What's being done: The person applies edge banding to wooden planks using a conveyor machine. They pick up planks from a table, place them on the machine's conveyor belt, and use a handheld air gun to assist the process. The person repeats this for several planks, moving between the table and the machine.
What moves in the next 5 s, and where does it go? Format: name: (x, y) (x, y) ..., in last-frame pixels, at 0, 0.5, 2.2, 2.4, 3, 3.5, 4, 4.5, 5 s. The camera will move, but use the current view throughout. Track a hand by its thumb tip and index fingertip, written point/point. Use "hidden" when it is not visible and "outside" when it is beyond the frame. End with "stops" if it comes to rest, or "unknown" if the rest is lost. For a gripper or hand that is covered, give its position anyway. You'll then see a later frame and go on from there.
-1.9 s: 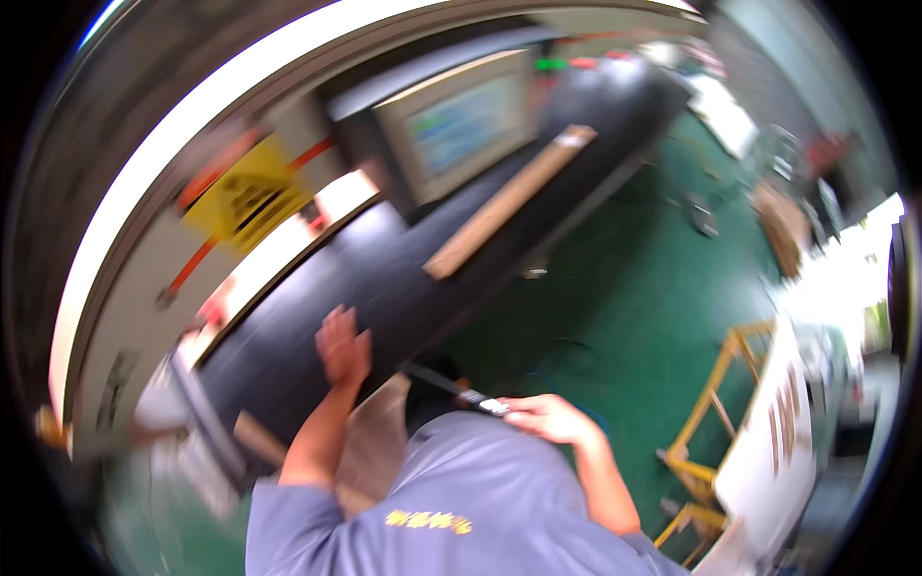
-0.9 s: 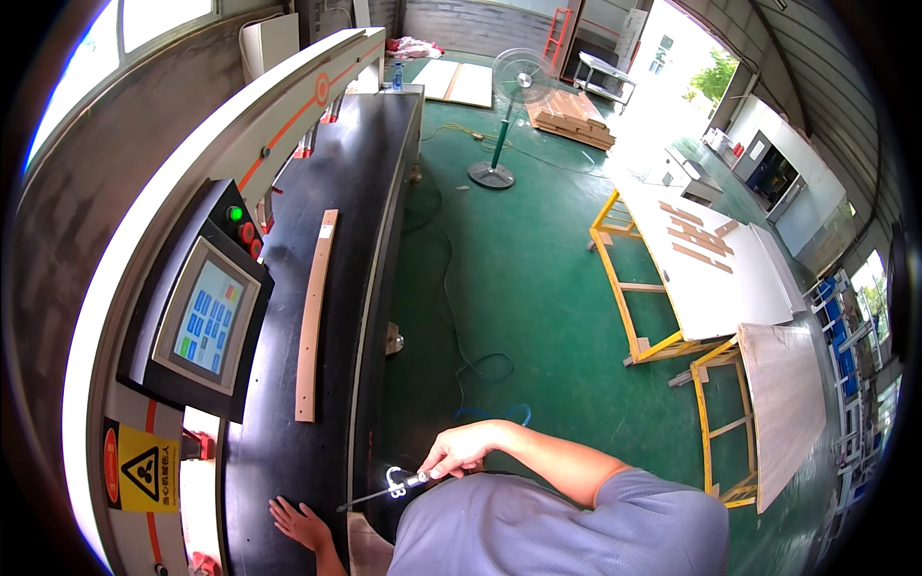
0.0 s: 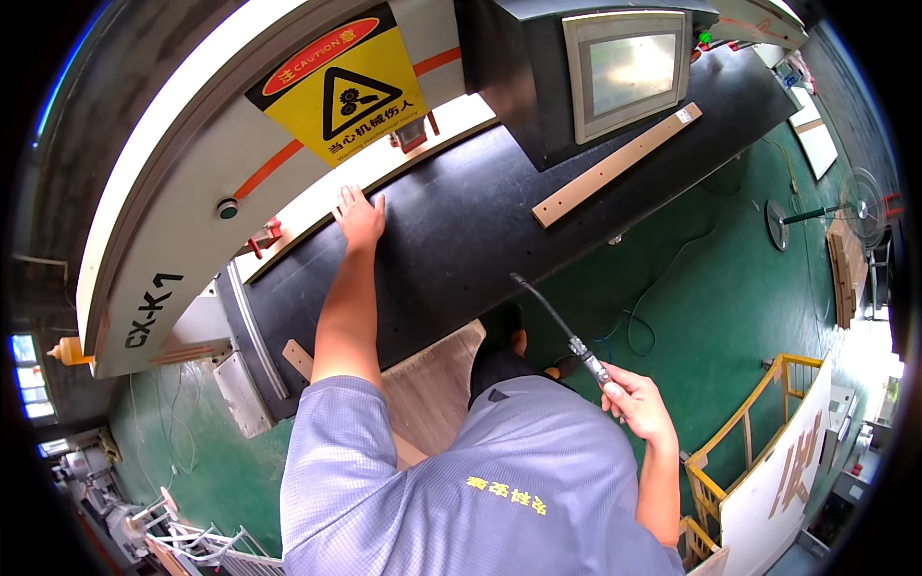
air blow gun with thin nozzle: (586, 356) (573, 345) (580, 351) (571, 344) (574, 365) (566, 371) (555, 361) stops
wide pale wooden board: (360, 176) (402, 203) (387, 195) (387, 195) (387, 195) (387, 195) (391, 188) (372, 169) (368, 167)
narrow drilled wooden plank with label: (402, 448) (402, 448) (366, 426) (366, 414) (358, 264) (360, 170) hidden hidden hidden
left hand: (380, 195)/(350, 184) (367, 177)/(344, 165) (381, 418)/(351, 422) (389, 409)/(365, 417) (382, 264)/(374, 238) (401, 162)/(386, 147) (418, 201)/(387, 170) (380, 185)/(354, 158) (378, 187)/(354, 162)
right hand: (605, 382)/(599, 360) (586, 369)/(582, 351) (600, 376)/(594, 358) (590, 371)/(582, 352) (588, 383)/(583, 363) (580, 392)/(581, 373) (571, 382)/(571, 364) stops

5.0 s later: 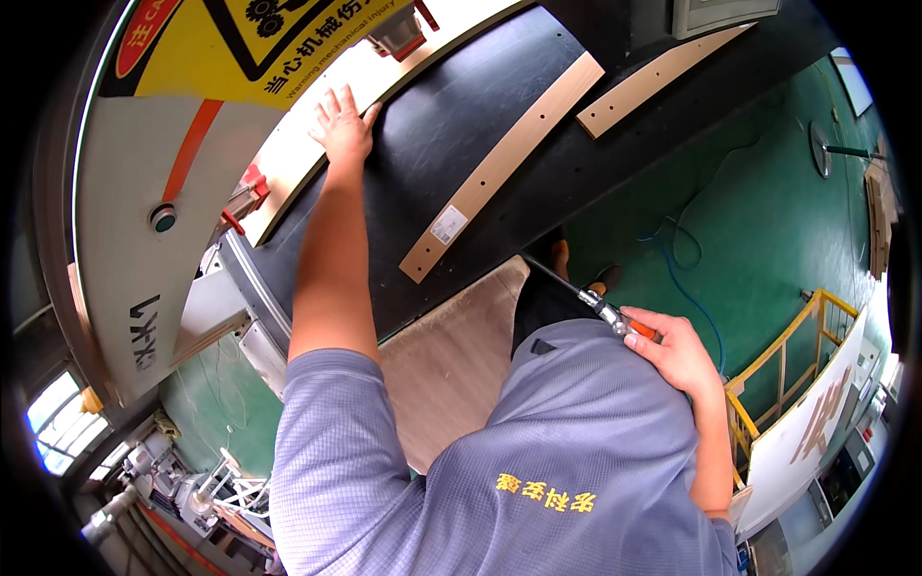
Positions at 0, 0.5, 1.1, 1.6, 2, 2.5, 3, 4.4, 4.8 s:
air blow gun with thin nozzle: (606, 311) (607, 319) (612, 321) (616, 325) (618, 323) (642, 292) (648, 301) (742, 198) (696, 225)
wide pale wooden board: (360, 86) (371, 77) (365, 82) (346, 101) stops
narrow drilled wooden plank with label: (666, 72) (666, 72) (666, 72) (666, 72) (666, 72) (666, 72) (666, 72) (614, 209) (621, 204)
narrow drilled wooden plank with label: (497, 164) (497, 164) (497, 164) (497, 164) (497, 164) (554, 107) (678, 50) (581, 177) (584, 171)
left hand: (378, 106)/(343, 84) (398, 88)/(355, 62) (392, 88)/(352, 66) (294, 163)/(213, 199) (242, 188)/(179, 205) (444, 227)/(416, 202) (561, 120)/(541, 94) (434, 278)/(424, 251) (442, 271)/(431, 240)
right hand: (627, 339)/(627, 310) (627, 347)/(628, 319) (631, 350)/(632, 322) (633, 349)/(632, 321) (634, 349)/(632, 321) (651, 323)/(647, 309) (653, 325)/(647, 312) (738, 229)/(735, 208) (721, 255)/(714, 229)

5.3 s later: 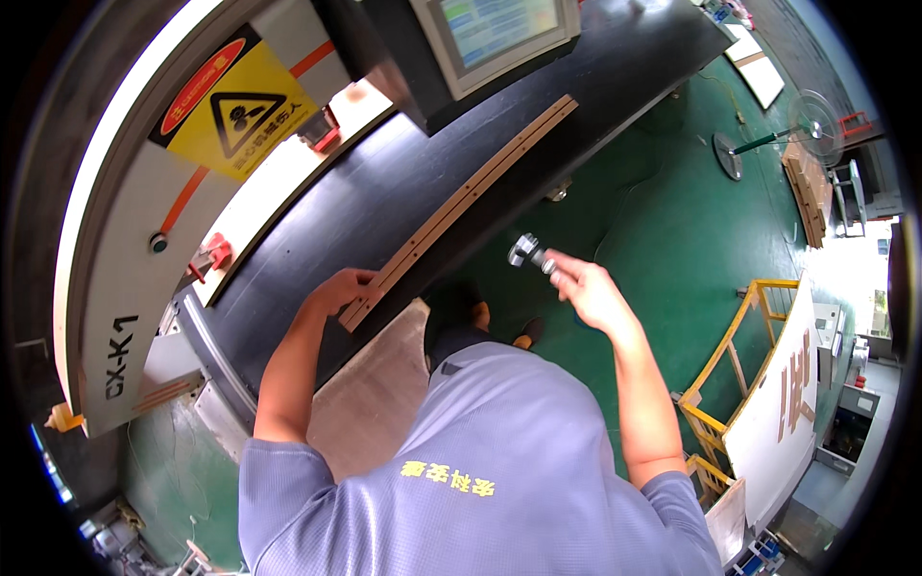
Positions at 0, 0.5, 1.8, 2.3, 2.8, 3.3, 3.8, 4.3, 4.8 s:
air blow gun with thin nozzle: (532, 255) (539, 238) (598, 207) (550, 257) (527, 274) (442, 308) (591, 186) (486, 308) (541, 290)
narrow drilled wooden plank with label: (464, 212) (458, 212) (475, 190) (457, 218) (459, 173) (437, 195) (419, 204) (421, 197) (460, 205)
narrow drilled wooden plank with label: (457, 204) (452, 204) (451, 178) (436, 200) (453, 167) (432, 189) (413, 197) (416, 191) (458, 196)
left hand: (382, 294)/(386, 278) (383, 294)/(389, 277) (362, 288)/(350, 256) (364, 297)/(360, 290) (376, 279)/(364, 262) (359, 314)/(349, 297) (341, 326)/(331, 309) (351, 294)/(341, 279) (392, 269)/(389, 256)
right hand: (557, 279)/(549, 258) (553, 264)/(549, 241) (604, 235)/(606, 220) (561, 279)/(557, 266) (542, 295)/(539, 273) (466, 322)/(457, 298) (593, 209)/(594, 189) (513, 325)/(502, 307) (556, 313)/(547, 298)

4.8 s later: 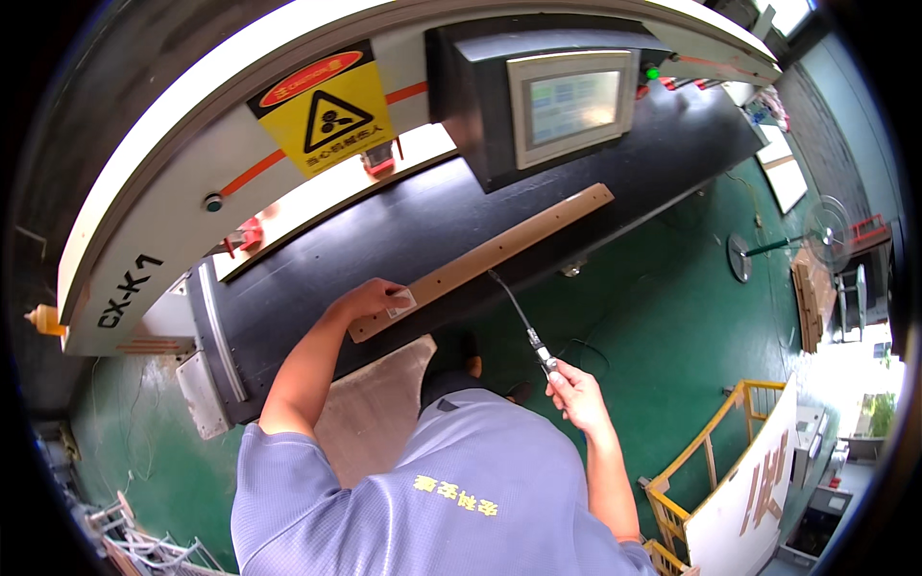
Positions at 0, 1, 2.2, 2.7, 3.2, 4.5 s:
air blow gun with thin nozzle: (542, 351) (571, 368) (519, 353) (515, 362) (420, 238) (508, 315)
wide pale wooden board: (324, 194) (324, 194) (351, 212) (347, 222) stops
narrow drilled wooden plank with label: (487, 261) (506, 229) (491, 246) stops
narrow drilled wooden plank with label: (487, 252) (500, 214) (480, 228) stops
narrow drilled wooden plank with label: hidden hidden hidden (312, 204) (372, 229) (395, 243)
left hand: (407, 303)/(407, 291) (436, 292)/(436, 253) (325, 198)/(312, 187) (320, 203)/(311, 180) (363, 259)/(354, 225) (395, 246)/(404, 257)
right hand: (551, 374)/(545, 360) (570, 389)/(568, 373) (529, 371)/(526, 354) (524, 378)/(521, 363) (432, 259)/(431, 247) (527, 337)/(520, 320)

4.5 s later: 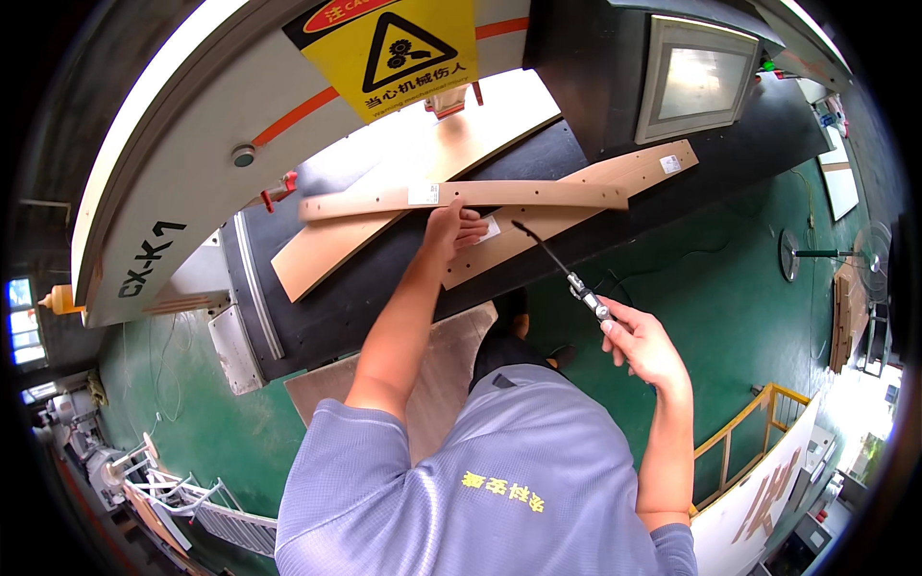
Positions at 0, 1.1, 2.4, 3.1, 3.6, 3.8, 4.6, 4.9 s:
air blow gun with thin nozzle: (586, 297) (561, 309) (557, 322) (601, 355) (584, 352) (573, 352) (639, 351) (591, 366)
wide pale wooden board: (411, 170) (419, 172) (394, 133) (383, 143) stops
narrow drilled wooden plank with label: (565, 216) (565, 216) (565, 216) (565, 216) (565, 216) (565, 216) (588, 207) (594, 205)
narrow drilled wooden plank with label: (461, 194) (373, 163) hidden hidden hidden hidden hidden hidden
left hand: (460, 198)/(469, 210) (449, 184)/(419, 139) (401, 153)/(384, 124) (273, 168)/(297, 161) (258, 157)/(281, 160) (419, 223)/(406, 203) (500, 259)/(491, 217) (493, 257)/(485, 216)
right hand: (604, 325)/(596, 302) (572, 333)/(570, 310) (571, 348)/(572, 325) (605, 377)/(604, 358) (590, 375)/(590, 355) (584, 377)/(583, 364) (637, 369)/(626, 365) (612, 383)/(603, 395)

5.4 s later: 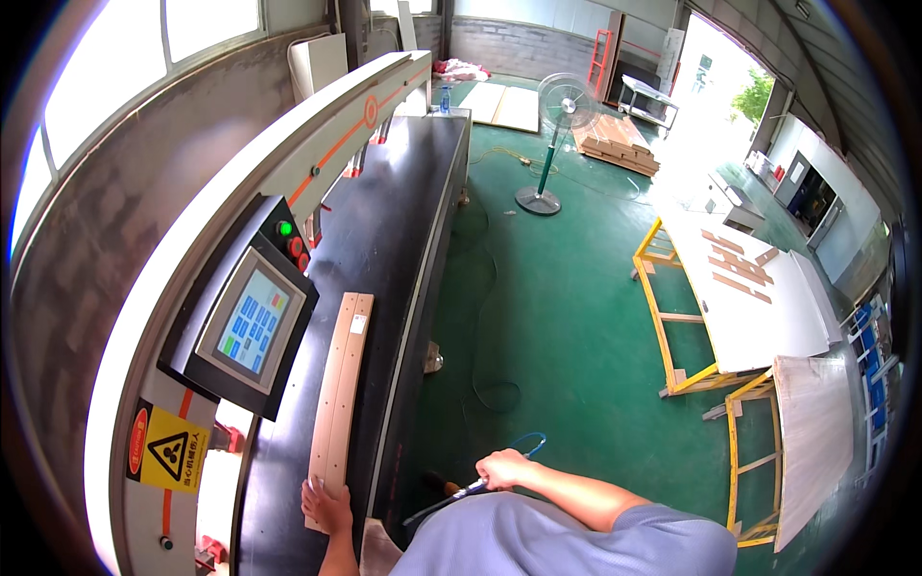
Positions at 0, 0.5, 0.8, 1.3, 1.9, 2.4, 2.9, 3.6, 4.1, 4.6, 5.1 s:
air blow gun with thin nozzle: (468, 490) (512, 464) (539, 468) (545, 485) (555, 480) (522, 489) (502, 498) (539, 412) (495, 459) (497, 461) (490, 469)
narrow drilled wooden plank with label: (346, 403) (345, 401) (345, 403) (342, 404) (340, 406) (340, 405) (342, 407) (342, 406) (337, 409) (332, 424) (329, 421)
narrow drilled wooden plank with label: (331, 400) (330, 398) (330, 400) (327, 400) (326, 403) (327, 403) (327, 404) (329, 403) (324, 406) (319, 421) (316, 419)
right hand: (483, 488)/(488, 477) (505, 457)/(498, 436) (516, 456)/(514, 431) (509, 464)/(509, 438) (515, 462)/(521, 434) (502, 464)/(493, 440) (491, 473)/(472, 455) (549, 424)/(552, 418) (512, 462)/(509, 457) (509, 470)/(507, 461) (505, 476)/(499, 468)

